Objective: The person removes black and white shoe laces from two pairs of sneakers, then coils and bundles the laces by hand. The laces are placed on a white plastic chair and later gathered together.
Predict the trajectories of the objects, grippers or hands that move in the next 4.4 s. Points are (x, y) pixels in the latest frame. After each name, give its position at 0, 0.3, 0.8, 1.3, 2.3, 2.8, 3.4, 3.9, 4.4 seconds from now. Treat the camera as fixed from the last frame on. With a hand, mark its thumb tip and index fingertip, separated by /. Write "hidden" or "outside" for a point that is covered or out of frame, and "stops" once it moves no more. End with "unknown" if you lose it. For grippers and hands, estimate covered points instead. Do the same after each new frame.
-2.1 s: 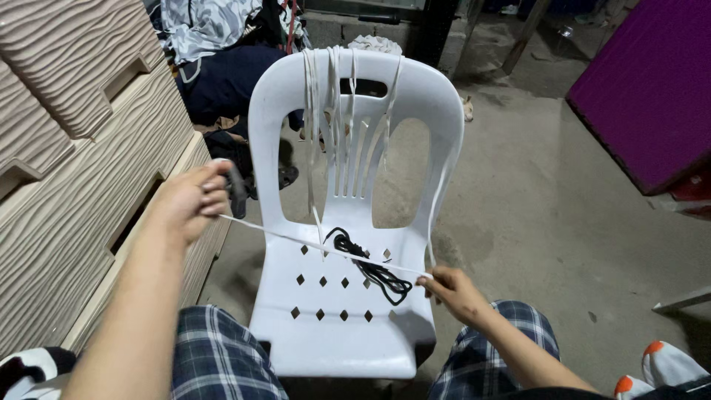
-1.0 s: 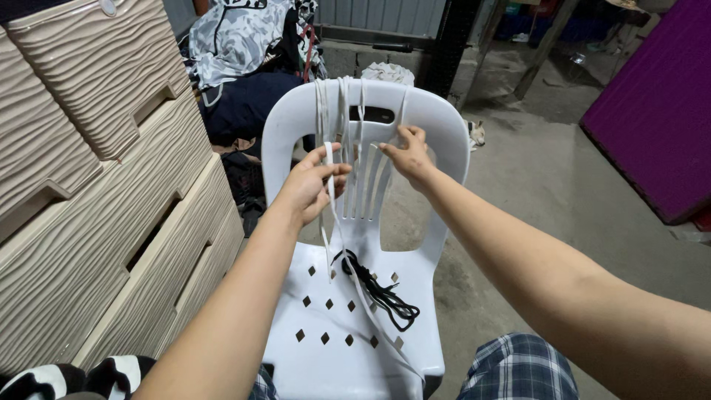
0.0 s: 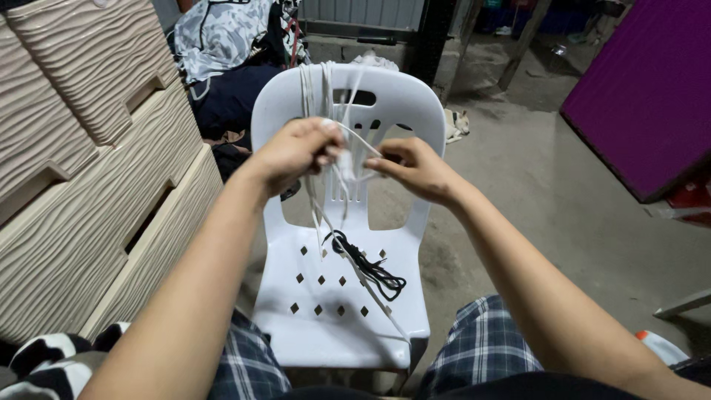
flat white shoelace: (339, 239) (317, 241) (343, 247) (344, 236) (351, 248) (372, 249) (372, 249) (381, 226) (364, 177)
flat white shoelace: (355, 136) (340, 152) (358, 187) (382, 210) (388, 249) (391, 233) (354, 250) (375, 259) (365, 185)
left hand: (332, 128)/(339, 143) (274, 109)/(285, 123) (373, 139)/(372, 153) (327, 130)/(344, 120) (331, 174)/(337, 172) (344, 182)/(358, 178) (369, 180)/(377, 176) (352, 152)/(362, 144) (236, 147)/(242, 141)
right hand: (367, 165)/(367, 168) (415, 208)/(416, 218) (365, 160)/(359, 139) (411, 129)/(405, 148) (397, 168)/(401, 192) (426, 157)/(441, 188) (386, 200)/(373, 191) (377, 184)/(363, 191) (401, 179)/(392, 197)

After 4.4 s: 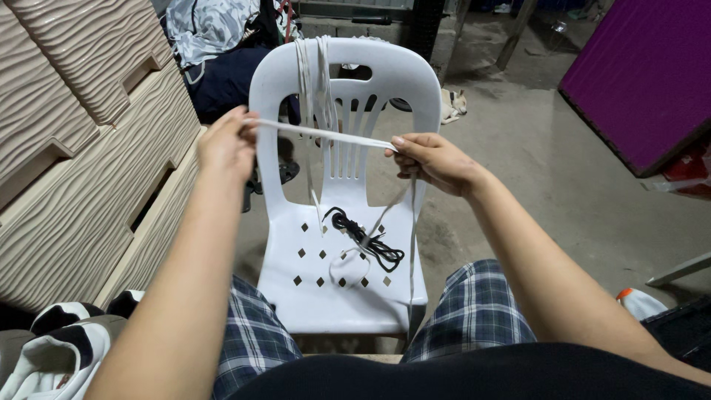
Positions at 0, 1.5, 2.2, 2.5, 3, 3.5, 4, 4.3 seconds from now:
flat white shoelace: (361, 140) (364, 86) (407, 106) (408, 114) (392, 100) (355, 110) (375, 119) (380, 125)
flat white shoelace: (361, 142) (364, 89) (400, 106) (402, 117) (392, 103) (357, 116) (375, 122) (379, 127)
left hand: (238, 113)/(243, 108) (303, 90)/(312, 104) (389, 123)/(373, 100) (417, 97)/(411, 87) (366, 115)/(370, 128) (348, 106)/(346, 124) (369, 104)/(363, 128) (349, 128)/(356, 142)
right hand: (396, 139)/(387, 157) (415, 84)/(411, 104) (426, 30)/(416, 49) (425, 34)/(411, 50) (501, 51)/(484, 53) (431, 158)/(432, 164) (391, 126)/(369, 144) (431, 103)/(423, 121)

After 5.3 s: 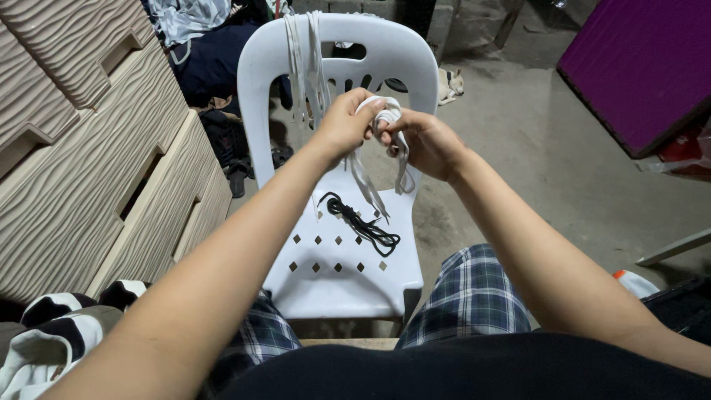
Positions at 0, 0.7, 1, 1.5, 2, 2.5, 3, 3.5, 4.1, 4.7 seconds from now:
flat white shoelace: (383, 114) (385, 116) (388, 114) (388, 118) (380, 136) (386, 140) (375, 131) (364, 136) (369, 159) (341, 186)
flat white shoelace: (383, 117) (385, 118) (386, 116) (388, 120) (380, 138) (386, 142) (375, 133) (364, 137) (369, 160) (341, 187)
left hand: (382, 100)/(385, 108) (375, 116)/(382, 122) (368, 115)/(379, 117) (392, 135)/(378, 128) (373, 140)/(358, 143) (378, 151)/(375, 133) (367, 125)/(364, 135) (328, 131)/(345, 137) (335, 166)/(337, 176) (309, 169)/(308, 168)
right hand: (391, 125)/(384, 127) (392, 117)/(390, 102) (404, 103)/(393, 99) (392, 118)/(392, 117) (389, 123)/(385, 115) (386, 118)/(384, 116) (386, 128)/(378, 119) (400, 140)/(394, 139) (401, 147)/(402, 151) (392, 215)/(389, 207)

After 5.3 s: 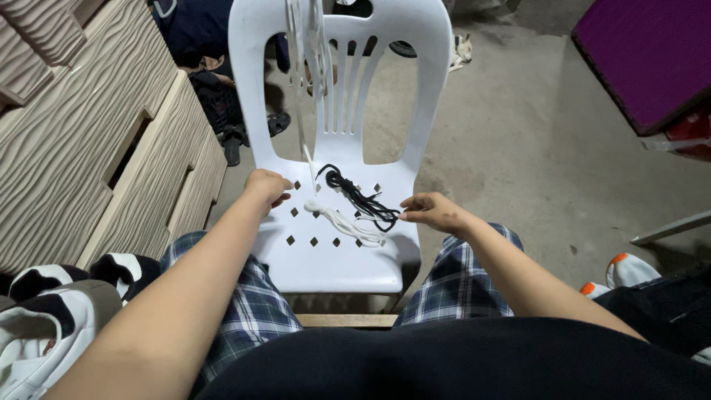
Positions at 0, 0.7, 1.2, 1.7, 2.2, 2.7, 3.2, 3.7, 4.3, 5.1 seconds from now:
thin white shoelace: (319, 42) (319, 42) (319, 42) (327, 21) (356, 102) (331, 145) (320, 159) (264, 145) (282, 125) (311, 143)
thin white shoelace: (314, 42) (314, 42) (314, 42) (314, 42) (314, 42) (314, 42) (314, 42) (314, 42) (327, 3) (316, 53)
left hand: (292, 186)/(286, 181) (274, 104)/(275, 97) (306, 36)/(315, 16) (327, 38)/(330, 31) (305, 176)/(310, 173) (317, 96)/(337, 103) (255, 113)/(267, 114) (216, 78)/(222, 71) (247, 61)/(254, 51) (318, 69)/(324, 78)
right hand: (401, 217)/(404, 206) (366, 105)/(363, 101) (338, 17)/(334, 12) (340, 18)/(336, 12) outside/(345, 5) (329, 181)/(320, 192) (388, 167)/(384, 182) (371, 101)/(368, 101) (320, 17)/outside (325, 79)/(330, 70)

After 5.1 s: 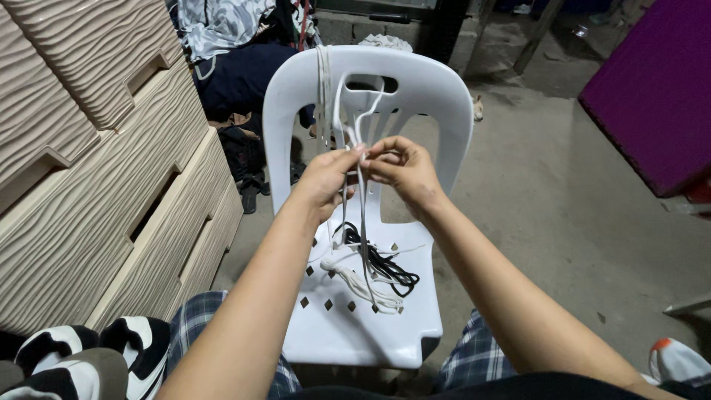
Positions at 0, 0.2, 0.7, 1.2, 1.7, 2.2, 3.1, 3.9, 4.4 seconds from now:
thin white shoelace: (344, 211) (363, 225) (352, 207) (373, 188) (367, 170) (433, 211) (377, 199) (415, 246) (404, 236)
thin white shoelace: (358, 133) (375, 164) (341, 211) (395, 195) (370, 166) (421, 178) (450, 236) (437, 241) (429, 255)
left hand: (361, 150)/(366, 158) (370, 156)/(374, 160) (361, 125)/(375, 135) (377, 103)/(385, 111) (282, 139)/(293, 136) (441, 239)/(443, 224) (281, 183)/(288, 177) (421, 200)/(422, 191) (417, 187)/(419, 184)
right hand: (369, 162)/(373, 153) (396, 180)/(400, 171) (430, 223)/(422, 215) (374, 212)/(359, 215) (456, 191)/(435, 195) (457, 156)/(435, 151) (469, 180)/(454, 184) (441, 184)/(435, 167) (420, 186)/(407, 185)

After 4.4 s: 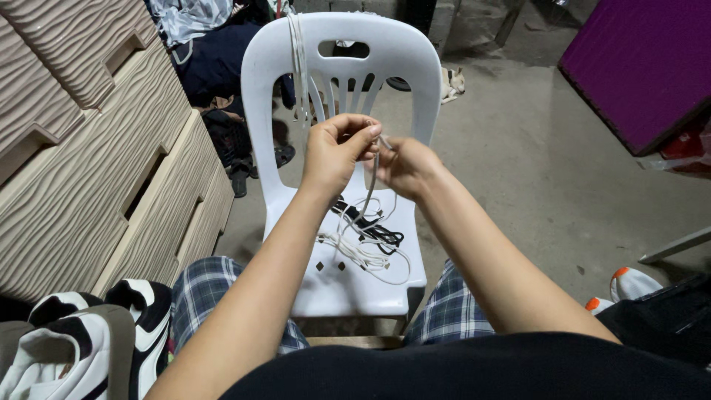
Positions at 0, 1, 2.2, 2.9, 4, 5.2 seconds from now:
thin white shoelace: (372, 183) (352, 128) (369, 105) (378, 49) (410, 99) (369, 132)
thin white shoelace: (392, 194) (352, 130) (369, 108) (377, 88) (412, 105) (369, 134)
left hand: (374, 128)/(376, 126) (235, 145)/(239, 143) (320, 117)/(320, 123) (345, 108)/(339, 111) (375, 122)/(380, 139) (356, 122)/(351, 143)
right hand: (387, 140)/(375, 140) (462, 103)/(456, 131) (419, 82)/(420, 110) (423, 53)/(413, 69) (513, 56)/(492, 47) (389, 138)/(382, 155)

